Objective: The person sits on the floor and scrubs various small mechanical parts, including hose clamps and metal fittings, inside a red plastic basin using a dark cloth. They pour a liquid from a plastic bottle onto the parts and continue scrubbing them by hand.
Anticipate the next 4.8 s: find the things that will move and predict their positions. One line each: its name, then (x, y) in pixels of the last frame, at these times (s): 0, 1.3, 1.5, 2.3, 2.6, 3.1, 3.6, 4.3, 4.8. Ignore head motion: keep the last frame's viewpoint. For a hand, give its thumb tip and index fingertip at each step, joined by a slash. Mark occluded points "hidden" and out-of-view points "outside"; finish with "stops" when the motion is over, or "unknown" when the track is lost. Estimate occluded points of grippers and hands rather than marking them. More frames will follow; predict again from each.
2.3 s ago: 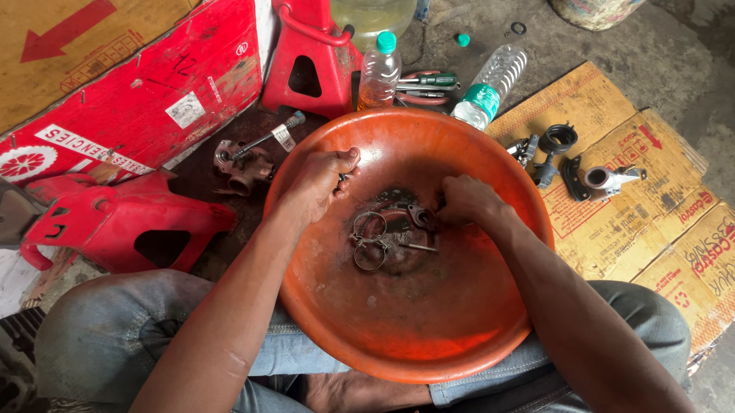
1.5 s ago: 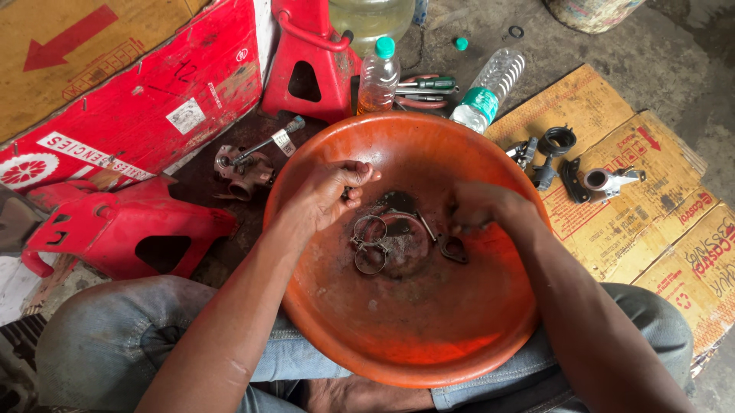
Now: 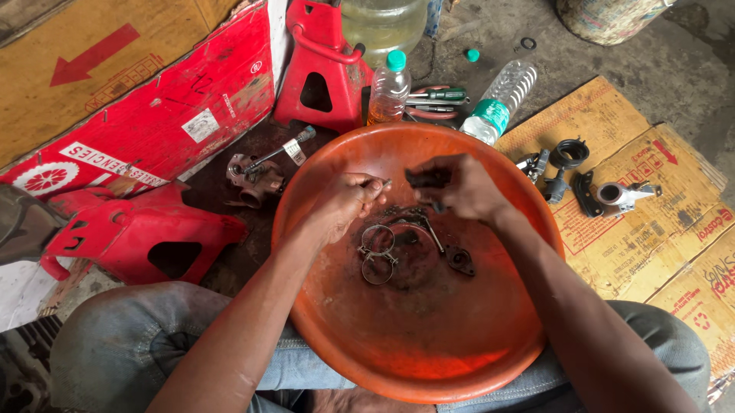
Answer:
dark cloth: (427, 184) (410, 193) (409, 194) (428, 199) (412, 200) (398, 230) (434, 185) (426, 187) (422, 182)
handful of small metal bolts: (377, 187) hidden hidden (393, 186) (375, 194) (359, 198) (364, 204) (417, 218) hidden
left hand: (380, 183)/(388, 191) (386, 171)/(383, 186) (389, 177)/(393, 200) (392, 184)/(391, 190) (381, 187)/(380, 189) (364, 179)/(352, 187) (372, 187)/(362, 190) (420, 190)/(428, 192) (429, 186)/(437, 196)
right hand: (415, 198)/(410, 175) (403, 183)/(400, 185) (404, 196)/(403, 188) (426, 168)/(418, 183) (411, 209)/(406, 186) (411, 230)/(391, 226) (438, 172)/(422, 170) (413, 165)/(422, 178) (412, 143)/(413, 180)

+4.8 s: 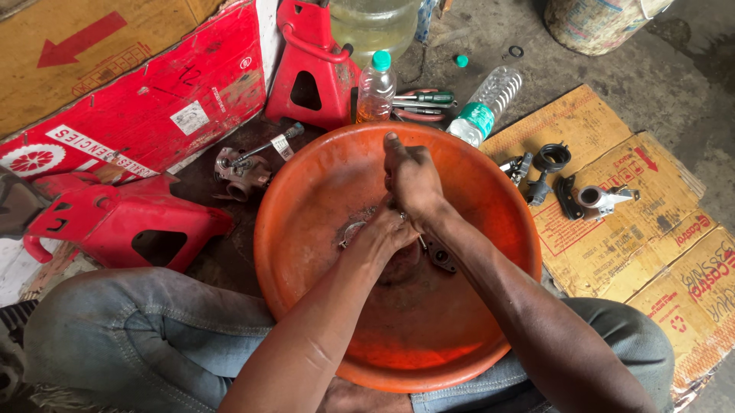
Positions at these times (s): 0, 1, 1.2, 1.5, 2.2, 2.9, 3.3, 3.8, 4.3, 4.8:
dark cloth: (401, 171) (393, 160) (390, 169) (404, 177) hidden hidden hidden (402, 178) (382, 203) (386, 193)
left hand: (411, 178)/(418, 188) (405, 173)/(403, 178) (408, 175)/(405, 179) (407, 177)/(399, 175) (414, 172)/(424, 181) (380, 161)/(400, 177) (343, 170)/(357, 188) (369, 187)/(372, 202) (348, 183)/(355, 179) (366, 190)/(368, 201)
right hand: (392, 133)/(393, 169) (386, 138)/(379, 145) (384, 128)/(381, 154) (414, 109)/(408, 156) (406, 116)/(411, 159) (405, 180)/(425, 188) (419, 230)/(421, 221) (386, 196)/(389, 178) (380, 218)/(382, 200) (381, 199)/(372, 185)

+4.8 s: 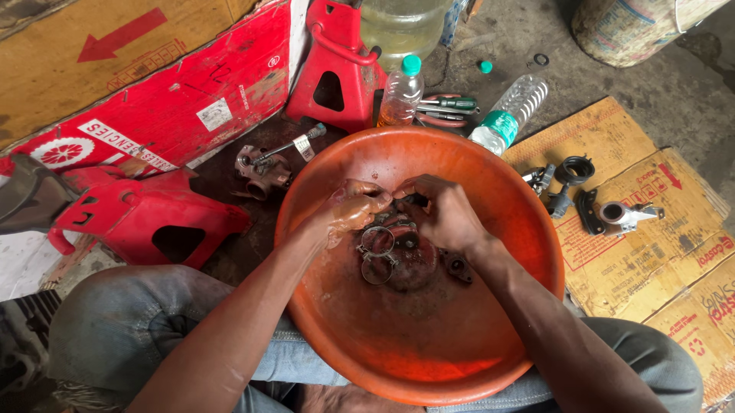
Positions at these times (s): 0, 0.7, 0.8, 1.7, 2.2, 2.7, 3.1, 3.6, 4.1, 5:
dark cloth: (413, 203) (408, 204) (416, 204) (412, 210) (419, 216) (426, 212) (462, 244) stops
plastic bottle of orange liquid with green cap: (401, 94) (401, 94) (401, 94) (401, 94) (401, 94) (401, 94) (401, 94) (405, 103) (515, 128) (488, 150)
left hand: (392, 198)/(393, 209) (387, 189)/(381, 199) (385, 190)/(381, 199) (384, 185)/(388, 193) (392, 194)/(393, 203) (387, 189)/(388, 195) (374, 171)/(376, 168) (366, 161)/(372, 172) (387, 168)/(403, 181) (384, 172)/(390, 182)
right hand: (407, 209)/(400, 194) (404, 204)/(398, 195) (399, 202)/(398, 194) (405, 205)/(408, 199) (408, 202)/(404, 200) (421, 199)/(416, 198) (468, 145)/(455, 140) (417, 68)/(395, 88) (464, 166)/(474, 126) (456, 193)/(486, 135)

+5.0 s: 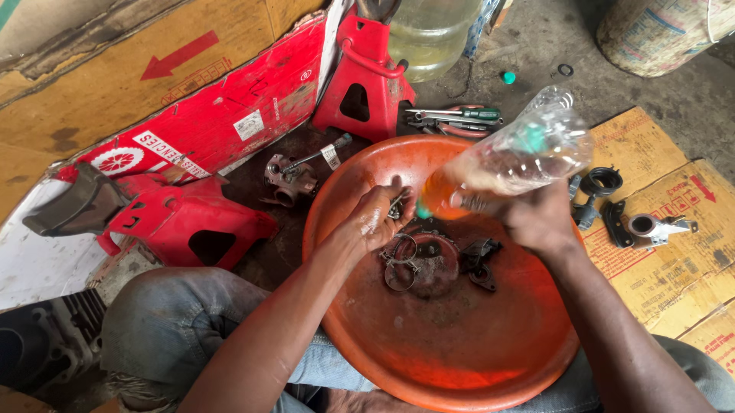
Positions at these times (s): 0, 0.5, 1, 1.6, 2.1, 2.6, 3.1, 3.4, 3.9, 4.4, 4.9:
plastic bottle of orange liquid with green cap: (508, 161) (517, 153) (525, 151) (523, 145) (523, 144) (521, 151) (530, 151) (529, 151) (527, 153) (557, 135) (577, 132)
handful of small metal bolts: (396, 204) (393, 204) (395, 204) (397, 203) (393, 208) (392, 206) (392, 205) (387, 206) (400, 202) (412, 198) (425, 194)
left hand: (403, 181)/(409, 190) (398, 185)/(404, 183) (399, 180)/(404, 190) (402, 179)/(409, 191) (398, 182)/(406, 195) (394, 171)/(397, 203) (384, 180)/(389, 188) (387, 168)/(398, 191) (401, 179)/(404, 199) (438, 160)/(442, 178) (426, 173)/(430, 186)
right hand: (476, 201)/(506, 145) (473, 189)/(507, 146) (480, 185)/(503, 140) (471, 180)/(497, 141) (474, 185)/(516, 133) (474, 194)/(498, 144) (475, 193)/(511, 136) (475, 193)/(500, 150) (475, 194)/(502, 145) (539, 124)/(524, 130) (512, 165)/(537, 129)

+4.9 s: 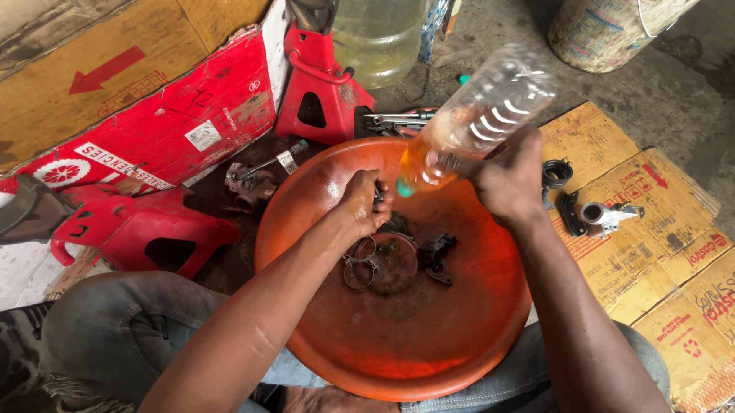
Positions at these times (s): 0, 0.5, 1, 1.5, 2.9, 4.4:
plastic bottle of orange liquid with green cap: (474, 120) (481, 122) (461, 145) (380, 104) (384, 95) (384, 95)
handful of small metal bolts: (378, 193) hidden hidden hidden hidden (573, 205)
left hand: (379, 172)/(382, 185) (392, 167)/(396, 187) (377, 164)/(376, 189) (360, 178)/(364, 203) (546, 160)/(543, 166) (601, 178)/(595, 179)
right hand: (435, 156)/(456, 122) (455, 134)/(461, 132) (477, 117)/(450, 143) (403, 90)/(378, 93) (414, 210)/(411, 203) (419, 195)/(415, 186)

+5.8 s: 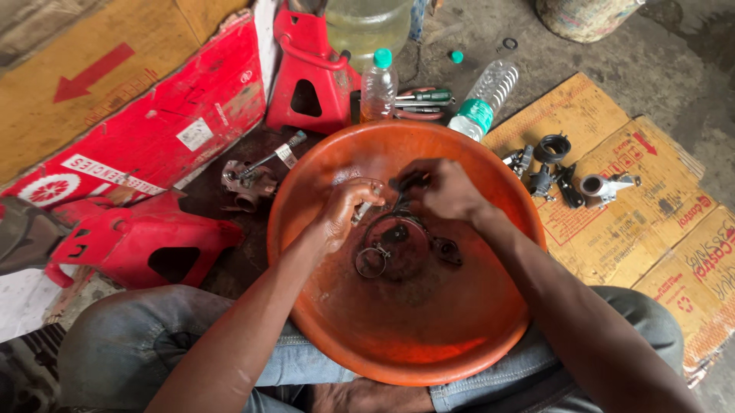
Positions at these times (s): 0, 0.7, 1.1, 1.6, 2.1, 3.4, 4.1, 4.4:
dark cloth: (410, 184) (369, 205) (373, 204) (372, 212) (369, 227) (376, 219) (374, 228) (379, 218)
metal hose clamp: (363, 210) (360, 219) (359, 217) (359, 221) (354, 228) (350, 222) (352, 226) hidden
left hand: (374, 193)/(382, 186) (361, 183)/(373, 189) (364, 180)/(372, 193) (363, 187)/(375, 193) (361, 179)/(371, 209) (368, 168)/(373, 205) (355, 161)/(383, 206) (358, 163)/(372, 197)
right hand: (411, 193)/(399, 181) (379, 214)/(361, 197) (383, 211)/(364, 193) (379, 215)/(363, 195) (373, 234)/(356, 214) (374, 223)/(364, 209) (390, 236)/(357, 224) (392, 227)/(370, 216)

